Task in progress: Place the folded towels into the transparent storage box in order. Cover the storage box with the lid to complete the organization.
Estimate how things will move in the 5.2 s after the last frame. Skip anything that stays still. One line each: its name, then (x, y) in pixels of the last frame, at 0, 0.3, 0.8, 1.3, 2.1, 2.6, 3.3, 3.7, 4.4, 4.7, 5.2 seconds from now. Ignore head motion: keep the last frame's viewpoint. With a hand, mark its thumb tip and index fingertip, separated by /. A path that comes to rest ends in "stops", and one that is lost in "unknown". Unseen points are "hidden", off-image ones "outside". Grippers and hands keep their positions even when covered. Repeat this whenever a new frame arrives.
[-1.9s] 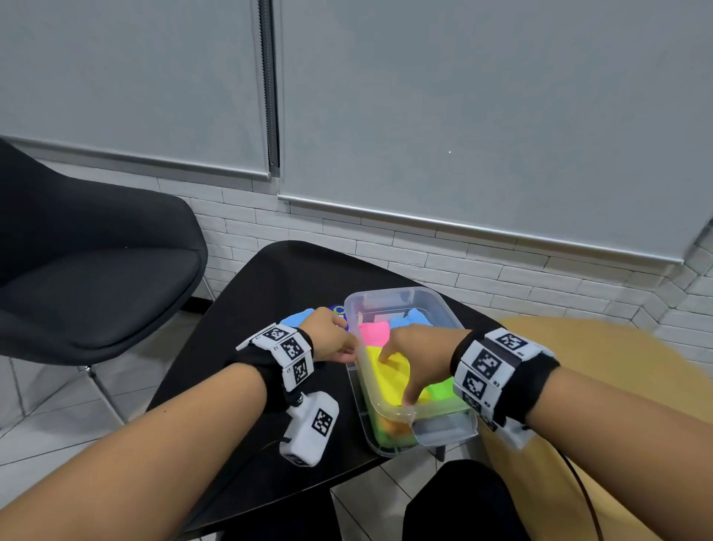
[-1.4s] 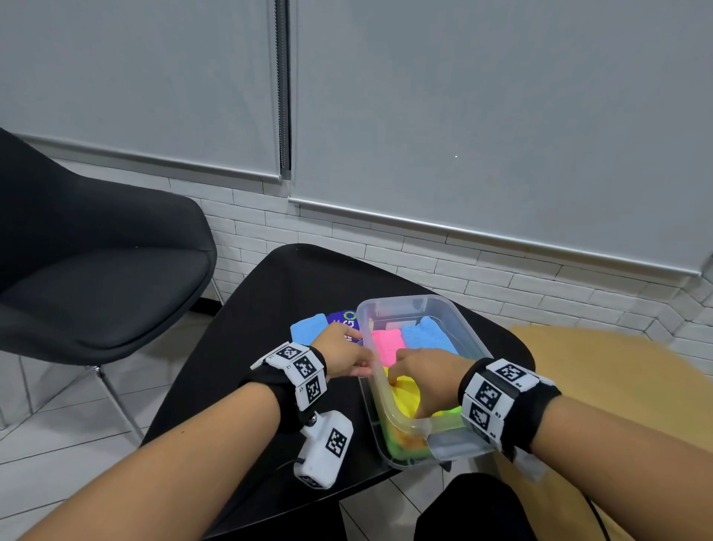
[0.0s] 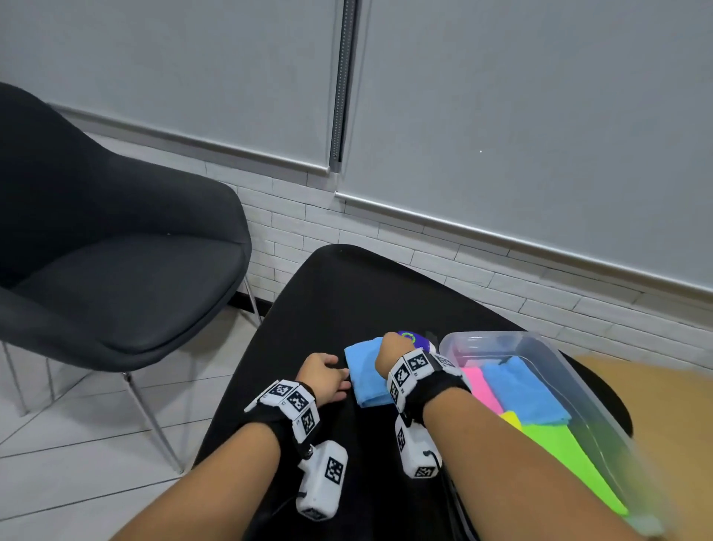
folded blue towel: (367, 371) (363, 375) (338, 340) (555, 379) (558, 446) (567, 455) (575, 455) (568, 414) stops
transparent storage box: (546, 429) (546, 429) (546, 429) (546, 429) (521, 444) (523, 448) (537, 451) (538, 443) (390, 408) (350, 405) (353, 413)
left hand: (345, 373)/(334, 360) (349, 366)/(334, 363) (329, 326)/(328, 331) (538, 373)/(522, 369) (465, 404)/(467, 379) (461, 406)/(464, 378) (468, 407)/(475, 375) (465, 381)/(440, 334) (311, 387)/(295, 347) (257, 380)/(249, 371) (242, 389)/(253, 362)
right hand: (389, 363)/(388, 359) (379, 361)/(380, 362) (345, 335)/(359, 308) (567, 371)/(559, 331) (587, 451)/(565, 407) (596, 490)/(543, 420) (581, 436)/(562, 394) (650, 457)/(633, 442) (457, 349)/(426, 328) (408, 332)/(382, 323) (439, 348)/(410, 335)

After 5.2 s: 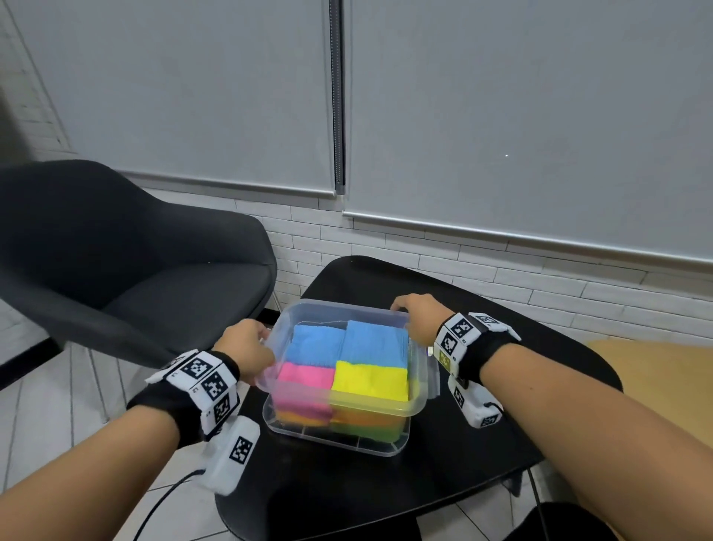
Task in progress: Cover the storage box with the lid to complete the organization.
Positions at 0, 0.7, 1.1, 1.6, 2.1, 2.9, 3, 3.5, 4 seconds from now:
transparent storage box: (345, 374) (493, 357) (496, 372) (476, 381) (500, 371) stops
transparent lid with handle: (336, 437) (336, 437) (336, 437) (336, 437) (345, 397) (322, 331) (327, 307) (435, 257) (481, 333)
left hand: (261, 360)/(270, 342) (416, 296)/(428, 292) (428, 310)/(437, 304) (330, 328)/(324, 320) (276, 381)/(276, 368) (237, 333)/(254, 324) (244, 311)/(260, 297) (347, 262)/(358, 252) (408, 299)/(428, 302)
right hand: (416, 323)/(395, 316) (568, 355)/(567, 357) (562, 372)/(570, 372) (442, 311)/(446, 313) (408, 392)/(406, 394) (393, 339)/(389, 337) (408, 316)/(397, 312) (545, 259)/(528, 270) (567, 358)/(567, 361)

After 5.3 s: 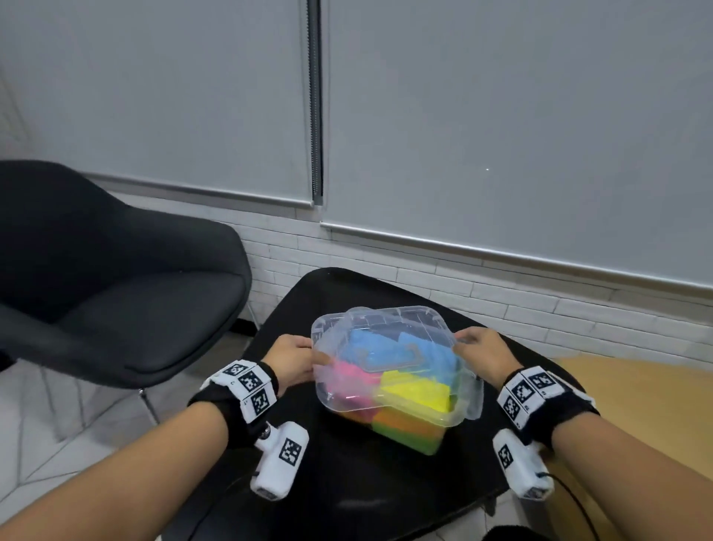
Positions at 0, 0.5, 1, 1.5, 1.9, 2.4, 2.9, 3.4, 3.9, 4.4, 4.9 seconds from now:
transparent storage box: (397, 385) (354, 391) (358, 392) (373, 400) stops
transparent lid with handle: (390, 360) (349, 361) (361, 368) (374, 374) stops
left hand: (331, 366)/(329, 358) (293, 385)/(276, 378) (296, 362)/(293, 366) (309, 371)/(305, 383) (328, 351)/(315, 313) (331, 351)/(320, 326) (311, 360)/(272, 346) (312, 357)/(293, 381) (315, 360)/(291, 375) (309, 360)/(296, 362) (304, 366)/(299, 352)
right hand: (454, 350)/(448, 345) (405, 342)/(399, 341) (438, 376)/(435, 367) (449, 378)/(443, 372) (425, 344)/(427, 315) (415, 351)/(413, 327) (442, 359)/(469, 349) (443, 363)/(460, 374) (450, 361)/(448, 363) (450, 358)/(447, 362) (443, 366)/(443, 371)

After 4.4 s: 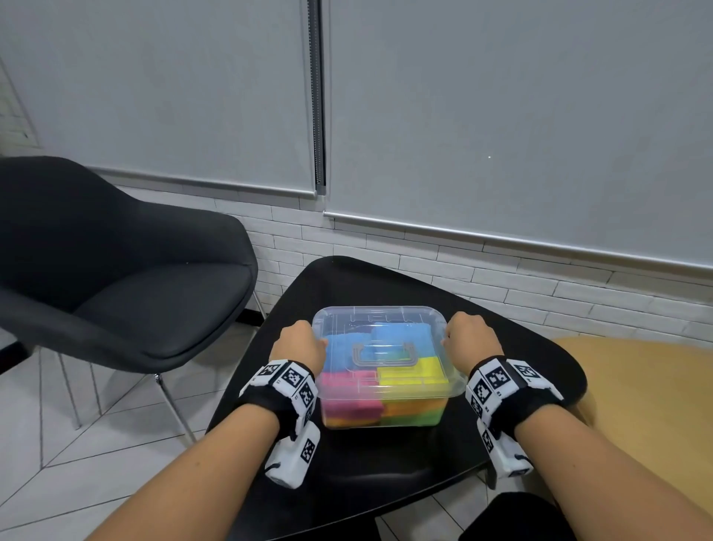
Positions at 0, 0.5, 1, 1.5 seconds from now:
transparent storage box: (383, 374) (381, 374) (421, 360) (454, 332)
transparent lid with handle: (383, 351) (382, 351) (423, 336) (455, 311)
left hand: (321, 339)/(309, 341) (317, 344)/(311, 332) (357, 333)/(354, 336) (397, 307)/(395, 309)
right hand: (455, 336)/(452, 340) (448, 343)/(448, 348) (493, 334)/(484, 321) (512, 310)/(507, 309)

